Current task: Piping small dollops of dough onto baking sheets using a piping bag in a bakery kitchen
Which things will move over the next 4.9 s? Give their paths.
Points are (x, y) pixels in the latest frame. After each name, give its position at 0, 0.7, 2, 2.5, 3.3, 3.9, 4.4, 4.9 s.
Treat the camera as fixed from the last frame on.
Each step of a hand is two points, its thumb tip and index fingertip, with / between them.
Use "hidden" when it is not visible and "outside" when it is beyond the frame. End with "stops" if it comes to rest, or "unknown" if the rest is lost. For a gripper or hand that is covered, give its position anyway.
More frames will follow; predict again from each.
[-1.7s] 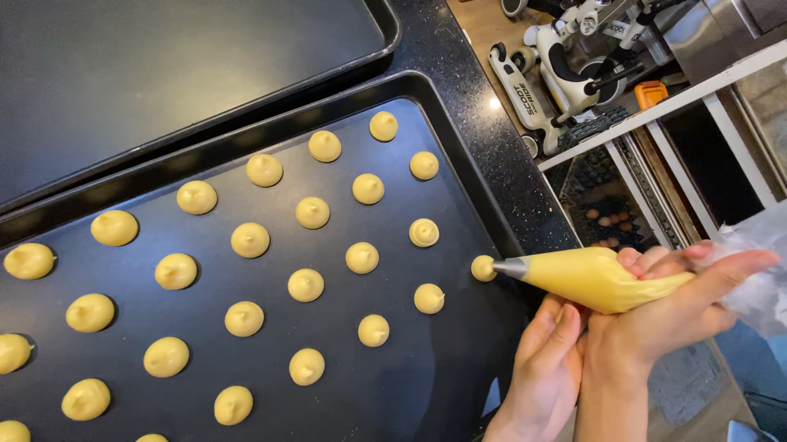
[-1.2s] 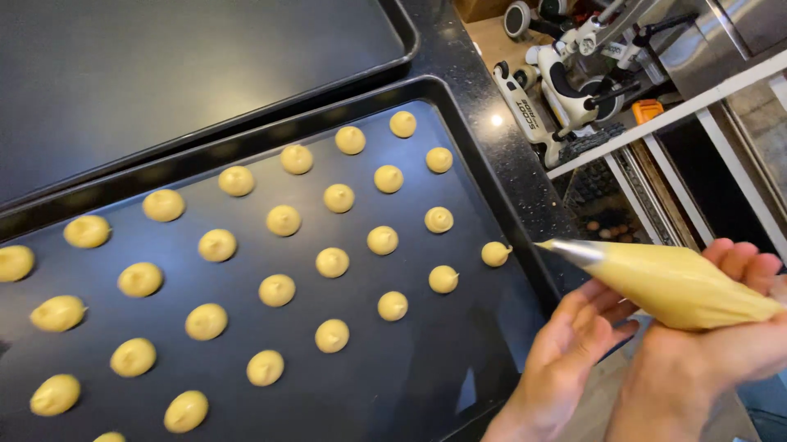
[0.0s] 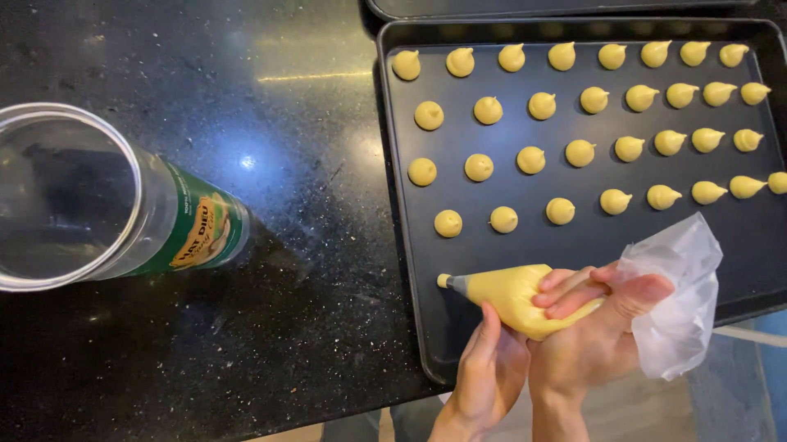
piping bag of yellow dough: (547, 301) (546, 293) (612, 299) (622, 288) (670, 290) (677, 288) (694, 280) (727, 278)
left hand: (488, 305)/(535, 279) (488, 309)/(525, 275) (543, 298)/(590, 278) (554, 296)/(582, 274) (598, 285)/(647, 271) (604, 286)/(649, 272) (625, 286)/(653, 267) (650, 275)/(697, 263)
right hand: (665, 293)/(599, 280) (688, 273)/(609, 259) (755, 290)/(664, 276) (783, 273)/(695, 260) outside/(734, 267) outside/(742, 262) outside/(778, 251) outside

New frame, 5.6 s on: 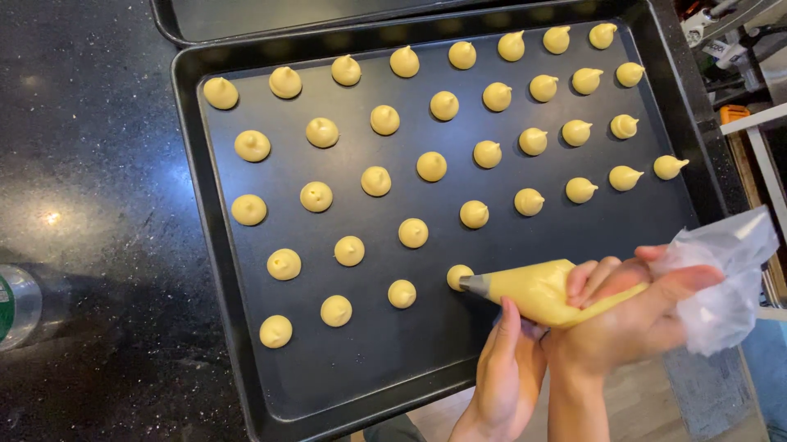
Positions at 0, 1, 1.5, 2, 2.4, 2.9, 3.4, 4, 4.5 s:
piping bag of yellow dough: (572, 293) outside (761, 333) (711, 278) (639, 272) (644, 277) (653, 256) (710, 249) (706, 252)
right hand: (716, 280)/(635, 263) outside outside (762, 245)/(702, 270) (698, 246)/(642, 272) (726, 251)/(657, 280) (728, 220)/(673, 244) outside/(738, 243) outside/(727, 247)

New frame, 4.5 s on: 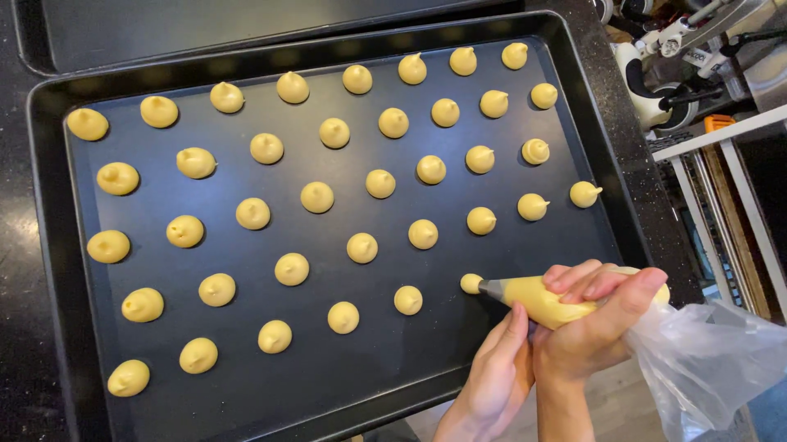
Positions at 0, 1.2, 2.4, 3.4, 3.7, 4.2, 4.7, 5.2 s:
piping bag of yellow dough: (580, 302) (648, 279) (650, 261) (702, 259) (699, 249) (738, 255) (482, 390) outside
left hand: (520, 306)/(553, 286) (584, 291)/(605, 272) (611, 290)/(611, 258) (639, 276)/(661, 265) (644, 272)/(656, 252) (675, 286)/(677, 264) (431, 416)/(459, 358) outside
right hand: (661, 278)/(593, 300) (761, 265)/(674, 270) (745, 235)/(667, 249) outside/(733, 245) outside/(728, 227) outside/(781, 237) (606, 402)/(540, 359) outside

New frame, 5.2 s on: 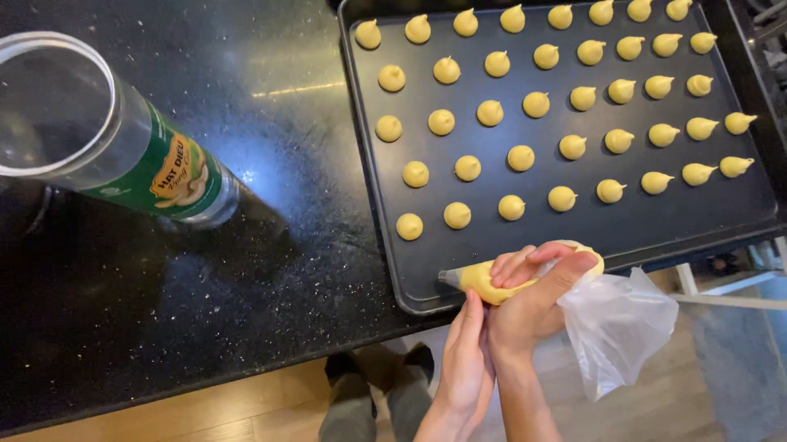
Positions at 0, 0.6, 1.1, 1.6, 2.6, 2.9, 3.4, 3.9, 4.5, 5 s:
piping bag of yellow dough: (531, 277) (528, 277) (527, 262) (533, 258) (506, 246) (517, 258) (607, 257) (591, 260) (593, 256) (608, 248)
left hand: (470, 295)/(502, 275) (472, 296)/(504, 274) (479, 292)/(502, 271) (492, 292)/(509, 259) (470, 291)/(498, 260) (486, 299)/(506, 261) (541, 279)/(571, 252) (532, 280)/(567, 265) (535, 280)/(568, 259) (547, 280)/(572, 253)
right hand: (595, 262)/(536, 262) (590, 254)/(535, 265) (606, 240)/(543, 236) (612, 236)/(545, 233) (553, 211)/(498, 222) (574, 225)/(510, 229) (729, 255)/(649, 226) (672, 241)/(600, 232) (677, 238)/(602, 230) (699, 230)/(623, 218)

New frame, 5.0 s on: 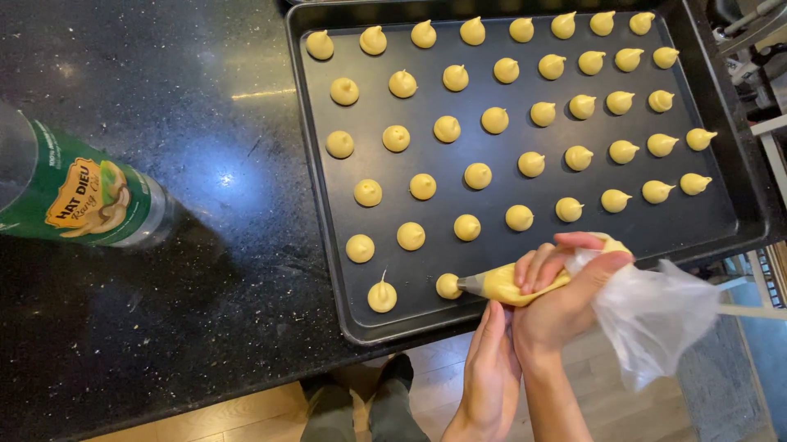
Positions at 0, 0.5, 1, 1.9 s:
piping bag of yellow dough: (553, 275) (614, 267) (613, 269) (663, 263)
left hand: (495, 306)/(523, 277) (558, 294)/(580, 273) (561, 297)/(583, 278) (566, 327)/(585, 321)
right hand: (636, 263)/(566, 245) (703, 266)/(632, 235) (700, 257)/(628, 241) outside/(690, 225)

